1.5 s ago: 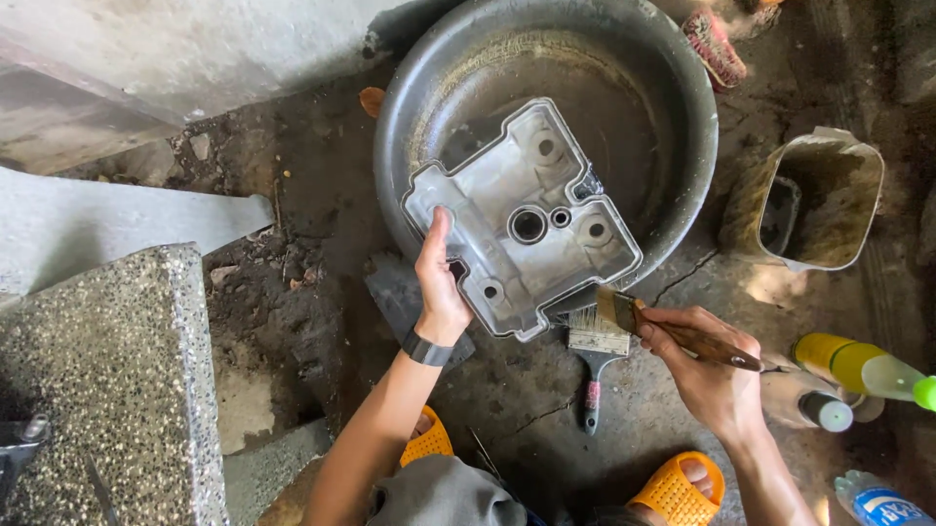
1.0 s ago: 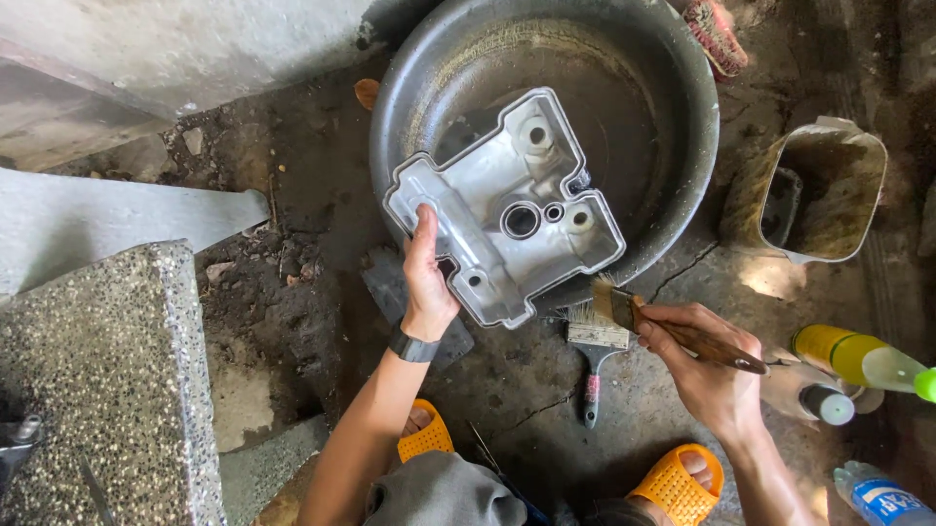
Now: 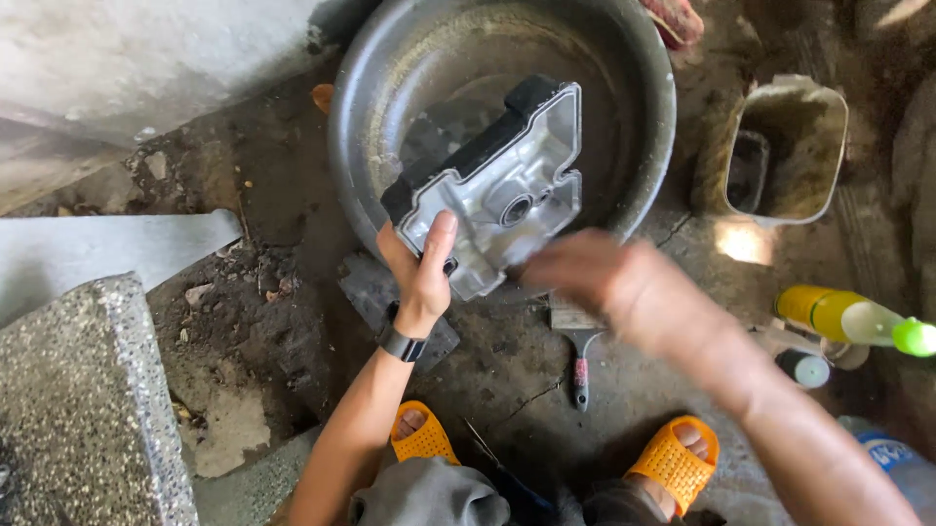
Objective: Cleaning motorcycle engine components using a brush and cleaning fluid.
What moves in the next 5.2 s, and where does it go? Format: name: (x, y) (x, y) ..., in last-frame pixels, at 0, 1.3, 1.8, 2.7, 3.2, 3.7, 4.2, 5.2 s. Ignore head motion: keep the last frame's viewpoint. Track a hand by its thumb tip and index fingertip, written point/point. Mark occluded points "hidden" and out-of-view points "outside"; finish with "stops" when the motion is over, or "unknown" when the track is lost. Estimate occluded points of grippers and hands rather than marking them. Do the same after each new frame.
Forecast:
black and silver valve cover: (490, 190) (484, 44) (469, 53) (519, 20) outside (436, 29) (462, 8) outside
left hand: (442, 217)/(440, 203) (387, 23)/(440, 39) (377, 22)/(426, 41) (478, 48)/(492, 51) outside (394, 12)/outside outside/(422, 11) (424, 66)/(437, 64)
right hand: (572, 315)/(512, 297) outside outside (563, 12)/outside (543, 29)/(548, 5) (486, 45)/(488, 35) outside outside

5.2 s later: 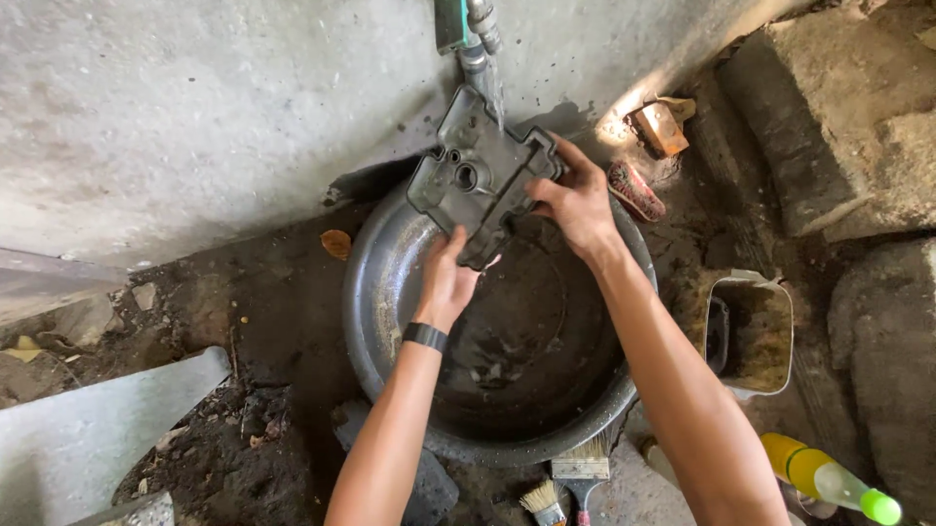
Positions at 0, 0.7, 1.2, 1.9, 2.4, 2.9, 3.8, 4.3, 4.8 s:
black and silver valve cover: (480, 178) (489, 232) (542, 230) (452, 182) (493, 246) (526, 333) (556, 343) (575, 338) (595, 361)
left hand: (459, 228)/(470, 223) (466, 235)/(468, 228) (497, 246)/(496, 248) (442, 222)/(428, 193) (453, 281)/(454, 243) (455, 366)/(460, 327) (496, 378)/(487, 320) (520, 373)/(520, 344) (592, 354)/(585, 356)
right hand: (530, 186)/(541, 135) (554, 244)/(543, 239) (471, 25)/outside (448, 39)/(449, 31) (586, 380)/(575, 362) (607, 431)/(587, 405) (613, 418)/(590, 404) (608, 402)/(588, 395) (595, 379)/(577, 360)

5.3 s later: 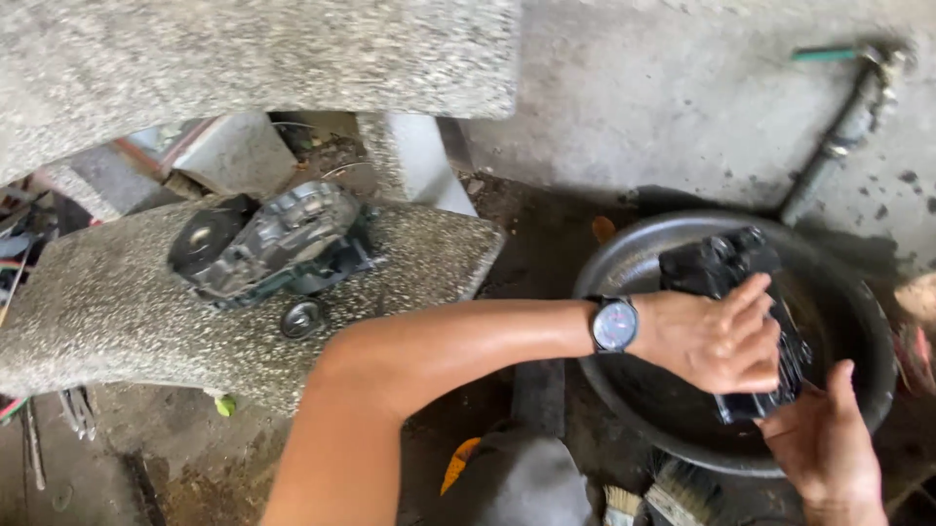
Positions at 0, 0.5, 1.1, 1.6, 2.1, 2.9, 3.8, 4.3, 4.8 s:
black and silver valve cover: (734, 321) (673, 322) (615, 323) (550, 316) (430, 307) (423, 284) hidden hidden (328, 274)
large silver clutch cover: (285, 245) (285, 245) (285, 245) (287, 294) (192, 282) (224, 275) (318, 273) (397, 256) (674, 313)
left hand: (770, 368)/(761, 352) (682, 326)/(715, 349) (160, 328)/(211, 357) (247, 372)/(251, 364) (152, 430)/(168, 419) (187, 419)/(188, 368) (268, 415)/(267, 374) (338, 396)/(328, 359) (521, 409)/(545, 357)

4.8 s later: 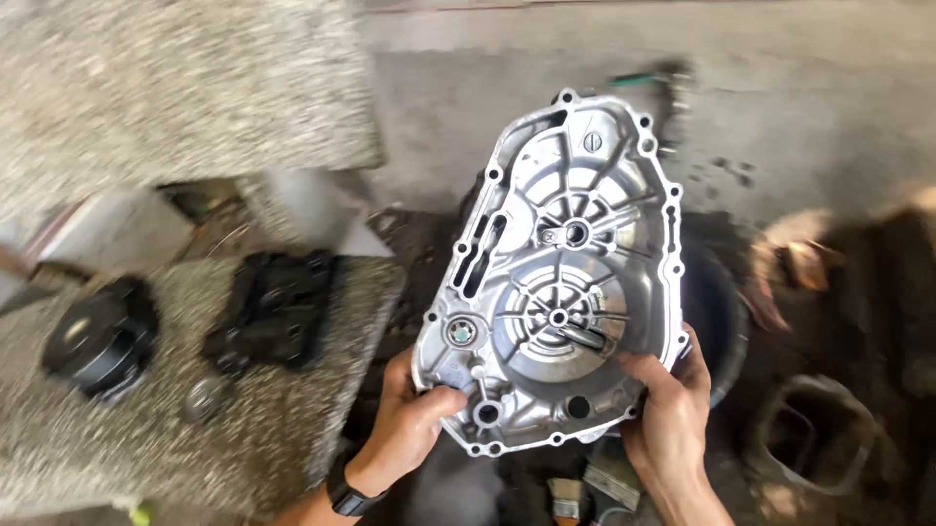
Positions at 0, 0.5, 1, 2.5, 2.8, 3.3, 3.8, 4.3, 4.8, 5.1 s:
small wooden-handled paintbrush: (566, 503) (566, 503) (566, 503) (566, 503) (577, 522) (616, 524) outside (868, 446) (734, 406) (733, 403)
large silver clutch cover: (556, 278) (692, 353) (703, 352) (589, 303) (577, 327) (590, 326) (578, 323) (591, 343) (599, 346) (607, 345)
wide paintbrush with grey and pink handle: (611, 487) (611, 487) (611, 487) (611, 487) (621, 501) (663, 494) stops
left hand: (454, 398)/(465, 347) (615, 472)/(626, 430) (716, 388)/(691, 280) (569, 327)/(559, 318) (554, 344)/(548, 336) (555, 349)/(550, 346) (558, 352)/(550, 342) (562, 362)/(557, 357) (564, 359)/(552, 362) (568, 359)/(556, 368)
right hand: (618, 358)/(637, 315) (749, 441)/(761, 398) (880, 399)/(894, 336) outside outside outside outside (839, 441)/(845, 433) (721, 418)/(724, 396) (715, 406)/(717, 385)

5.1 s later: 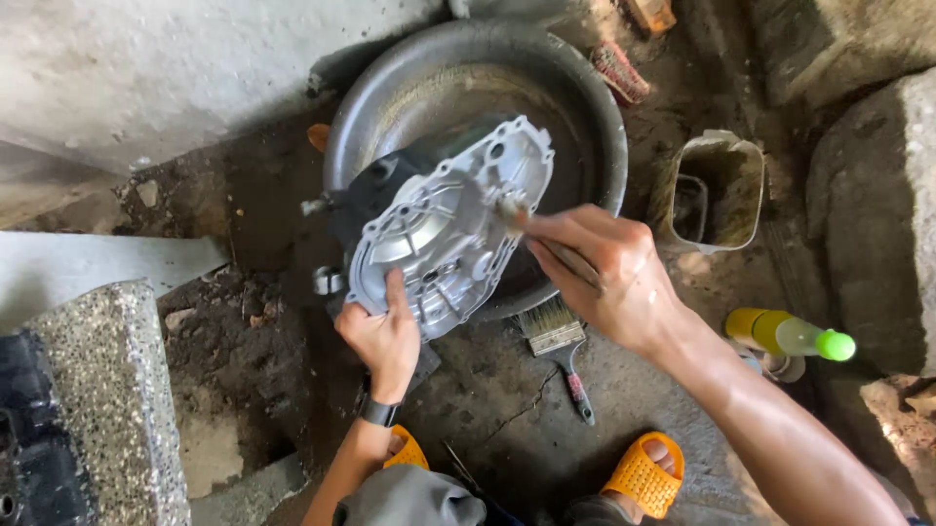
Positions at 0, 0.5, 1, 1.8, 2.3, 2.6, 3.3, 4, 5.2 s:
small wooden-handled paintbrush: (544, 238) (534, 239) (534, 240) (537, 245) (607, 256) (585, 280) (532, 243) stops
large silver clutch cover: (439, 229) (436, 225) (441, 230) (435, 232) (419, 240) (428, 250) (433, 230) (438, 223) (443, 233)
left hand: (395, 271)/(391, 286) (396, 276)/(385, 268) (395, 289)/(387, 273) (392, 286)/(365, 262) (381, 285)/(373, 279) (386, 290)/(379, 279) (384, 284)/(352, 259) (388, 282)/(346, 251) (394, 284)/(356, 254)
right hand: (538, 249)/(528, 224) (531, 252)/(522, 227) (531, 251)/(524, 235) (536, 256)/(525, 238) (596, 265)/(595, 239) (583, 301)/(581, 276) (533, 255)/(523, 233) (532, 248)/(525, 230) (537, 256)/(531, 237)

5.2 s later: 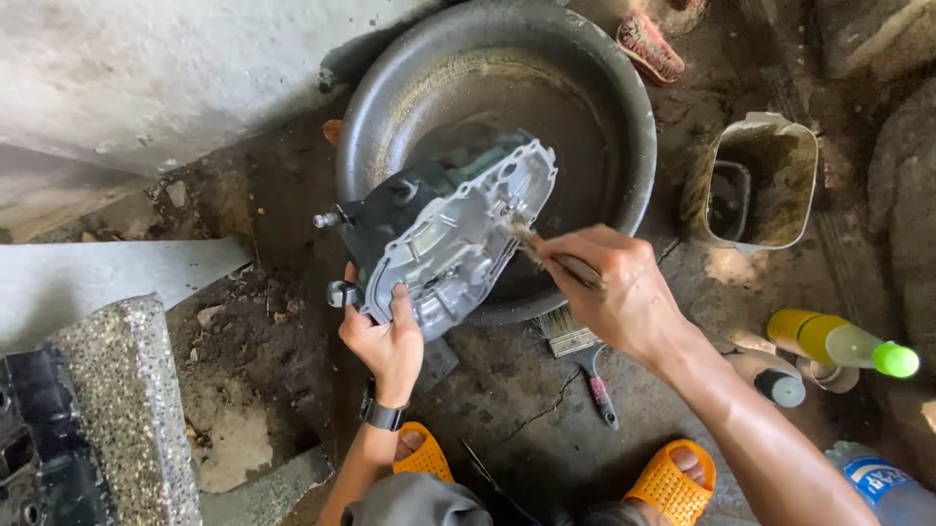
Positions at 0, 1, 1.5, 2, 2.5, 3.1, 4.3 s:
small wooden-handled paintbrush: (544, 248) (660, 265) (616, 245) (583, 230) (591, 164) (529, 195) (533, 369)
large silver clutch cover: (450, 234) (426, 245) (434, 274) (457, 236) (420, 176) (334, 357) (387, 387)
left hand: (401, 287)/(362, 258) (390, 293)/(375, 276) (386, 310)/(367, 292) (420, 293)/(398, 267) (368, 254)/(351, 229) (308, 424)/(269, 407) (369, 443)/(320, 426)
right hand: (546, 263)/(539, 243) (641, 263)/(646, 245) (551, 286)/(551, 268) (546, 223)/(545, 226) (539, 145)/(542, 162) (564, 150)/(527, 178) (473, 402)/(484, 331)

